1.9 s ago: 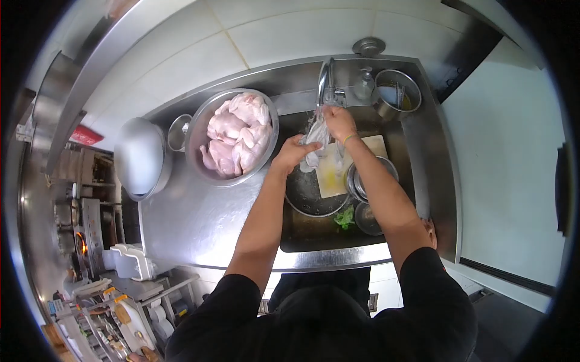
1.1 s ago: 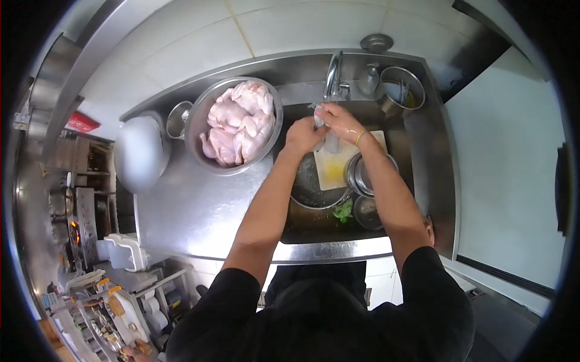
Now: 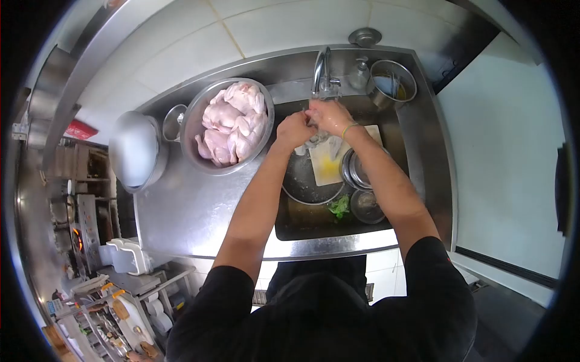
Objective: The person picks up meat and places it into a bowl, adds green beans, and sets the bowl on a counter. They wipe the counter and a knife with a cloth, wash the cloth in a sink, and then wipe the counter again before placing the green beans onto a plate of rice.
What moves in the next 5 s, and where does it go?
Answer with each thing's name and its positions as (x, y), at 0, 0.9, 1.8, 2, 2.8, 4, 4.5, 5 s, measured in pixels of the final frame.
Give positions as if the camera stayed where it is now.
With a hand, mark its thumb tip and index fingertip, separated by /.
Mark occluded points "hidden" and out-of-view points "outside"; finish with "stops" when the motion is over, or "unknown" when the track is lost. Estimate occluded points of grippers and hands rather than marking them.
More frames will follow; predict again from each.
white cloth: (314, 138) (312, 129) (313, 129) (316, 122) (326, 123) (312, 126) stops
left hand: (314, 127)/(306, 121) (293, 146)/(289, 141) (300, 106)/(297, 107) (299, 101)/(296, 109) (331, 140)/(316, 115) (310, 145)/(298, 128) (311, 121)/(324, 119) (320, 127)/(320, 128)
right hand: (309, 113)/(314, 110) (323, 91)/(324, 96) (317, 102)/(313, 106) (332, 100)/(331, 100) (320, 99)/(316, 103) (321, 124)/(315, 112) (308, 107)/(304, 112) (329, 132)/(312, 115)

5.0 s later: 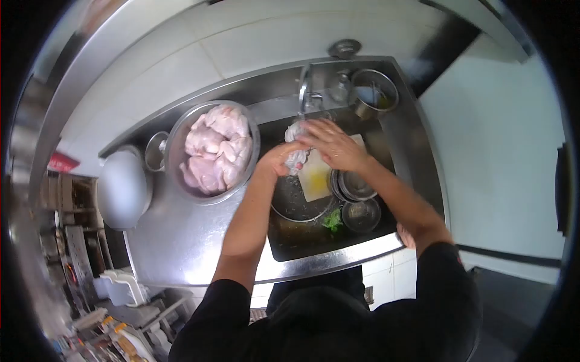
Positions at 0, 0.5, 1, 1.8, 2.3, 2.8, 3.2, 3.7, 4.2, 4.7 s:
white cloth: (295, 149) (312, 155) (309, 158) (306, 221) (315, 217) (294, 245) (238, 352) outside outside outside
left hand: (307, 146)/(307, 148) (314, 164)/(304, 148) (302, 170)/(295, 161) (324, 216)/(320, 214) (308, 216)/(305, 211) (283, 239)/(272, 233) (247, 359)/(226, 349) outside outside outside
right hand: (318, 151)/(300, 136) (316, 163)/(312, 149) (319, 107)/(326, 102) (315, 204)/(300, 198) (310, 227)/(306, 219) (297, 255)/(297, 255) (246, 354)/(238, 347) outside outside outside

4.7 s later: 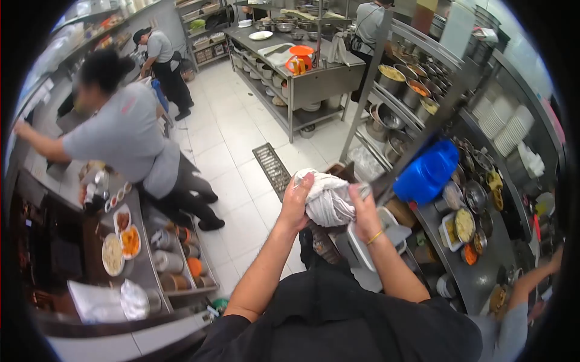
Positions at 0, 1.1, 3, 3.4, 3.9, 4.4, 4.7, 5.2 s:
white cloth: (328, 199) (256, 48) hidden (328, 69) (291, 40) (341, 60) (320, 50) (309, 41)
small steel bowl: hidden (295, 34) (295, 34) (295, 33) (288, 30) (281, 33) (272, 29) (260, 23)
bunch of green beans: hidden hidden (286, 24) (294, 34) (288, 32) (280, 35) (273, 32) (259, 28)
left hand: (313, 178)/(318, 173) (250, 35)/(252, 40) (283, 35)/(286, 32) (294, 33)/(294, 36) (286, 32)/(287, 34) (277, 35)/(275, 36) (269, 32)/(268, 33) (257, 25)/(257, 25)
right hand: (352, 190)/(349, 186) (266, 50)/(265, 53) (325, 54)/(330, 56) (328, 66)/(332, 66) (291, 40)/(297, 39) (339, 58)/(343, 60) (317, 49)/(324, 49) (260, 28)/(260, 27)

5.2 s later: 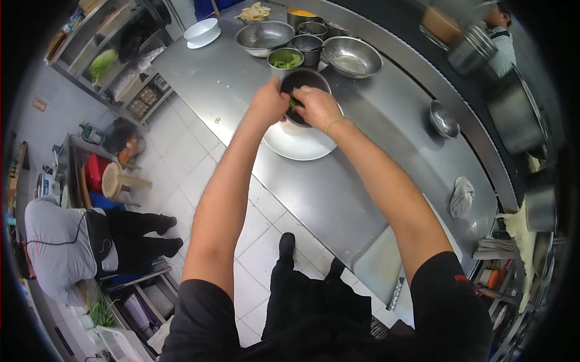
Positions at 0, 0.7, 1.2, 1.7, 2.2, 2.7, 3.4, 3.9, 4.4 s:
white cloth: (462, 196) (462, 196) (462, 196) (461, 192) (481, 227) (461, 171) (484, 183) (417, 150) (470, 187)
small steel bowl: (304, 95) (311, 56) (428, 125) (412, 141) (296, 191) (249, 234) (237, 242) (229, 231) (212, 223)
small steel bowl: (444, 119) (444, 119) (417, 129) (407, 147) (285, 199) (244, 235) (235, 243) (228, 233) (212, 225)
left hand: (284, 95)/(281, 92) (287, 56)/(281, 51) (417, 108)/(414, 108) (395, 136)/(386, 135) (262, 188)/(263, 178) (233, 248)/(230, 241) (225, 256)/(224, 252) (217, 247)/(217, 244) (202, 239)/(202, 236)
right hand: (299, 108)/(297, 99) (341, 114)/(340, 111) (438, 144)/(442, 137) (453, 189)/(463, 185) (483, 221)/(488, 223) (458, 169)/(462, 161) (485, 182)/(490, 177) (412, 151)/(417, 139) (470, 189)/(477, 184)

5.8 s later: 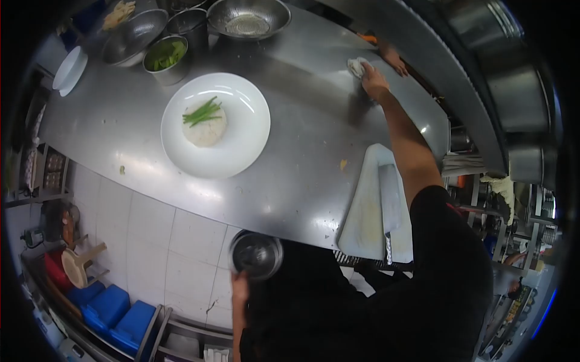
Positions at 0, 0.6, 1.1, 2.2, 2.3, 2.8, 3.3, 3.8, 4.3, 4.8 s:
white cloth: (359, 70) (292, 247) (329, 68) (320, 166) (305, 214) (298, 176) (222, 183) (301, 192) stops
small steel bowl: (256, 254) (294, 260) (279, 253) (293, 254) (287, 254) (211, 231) (158, 252) (103, 206) (98, 167) (78, 198)
small steel bowl: (257, 253) (294, 260) (280, 252) (294, 254) (288, 253) (214, 232) (160, 251) (104, 203) (100, 164) (78, 194)
wide steel mixing bowl: (248, 18) (248, 18) (248, 18) (248, 18) (248, 18) (248, 18) (248, 18) (248, 18) (374, 95) (425, 133)
left hand: (246, 269)/(242, 261) (286, 263)/(282, 252) (259, 264)/(262, 254) (275, 251)/(280, 245) (271, 251)/(277, 245) (191, 234)/(204, 228) (141, 260)/(153, 251) (90, 227)/(101, 211) (89, 185)/(100, 173) (71, 220)/(78, 209)
right hand: (363, 79)/(363, 63) (311, 263)/(299, 255) (333, 75)/(330, 60) (321, 202)/(323, 183) (303, 246)/(304, 230) (277, 209)/(288, 191) (213, 229)/(210, 209) (277, 36)/(274, 50) (386, 107)/(382, 103) (412, 139)/(403, 137)

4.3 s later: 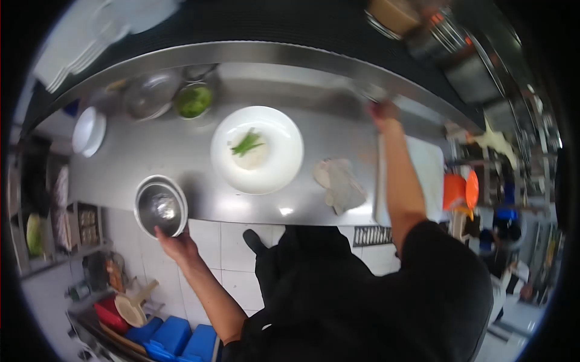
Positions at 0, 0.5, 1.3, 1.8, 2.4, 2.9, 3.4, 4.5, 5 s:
white cloth: (339, 184) (339, 184) (226, 196) (140, 209) (162, 136) (98, 211) (97, 162) (85, 183) (133, 149)
small steel bowl: (161, 206) (144, 237) (160, 225) (144, 226) (133, 223) (109, 223) (96, 214) (82, 226) (77, 196)
small steel bowl: (162, 204) (144, 234) (160, 224) (144, 225) (133, 221) (109, 221) (96, 213) (83, 225) (78, 195)
wide steel mixing bowl: (372, 91) (422, 108) (403, 102) stops
left hand: (157, 223)/(162, 211) (142, 258)/(145, 247) (151, 234)/(156, 229) (137, 230)/(145, 225) (120, 230)/(130, 225) (99, 231)/(109, 226) (87, 222)/(96, 218) (74, 230)/(82, 228) (67, 194)/(72, 193)
right hand: (384, 97)/(379, 95) (413, 116)/(405, 116) (215, 216)/(225, 203) (142, 224)/(132, 208) (159, 153)/(159, 134) (100, 212)/(91, 200) (97, 175)/(92, 163) (84, 192)/(79, 185) (122, 155)/(128, 147)

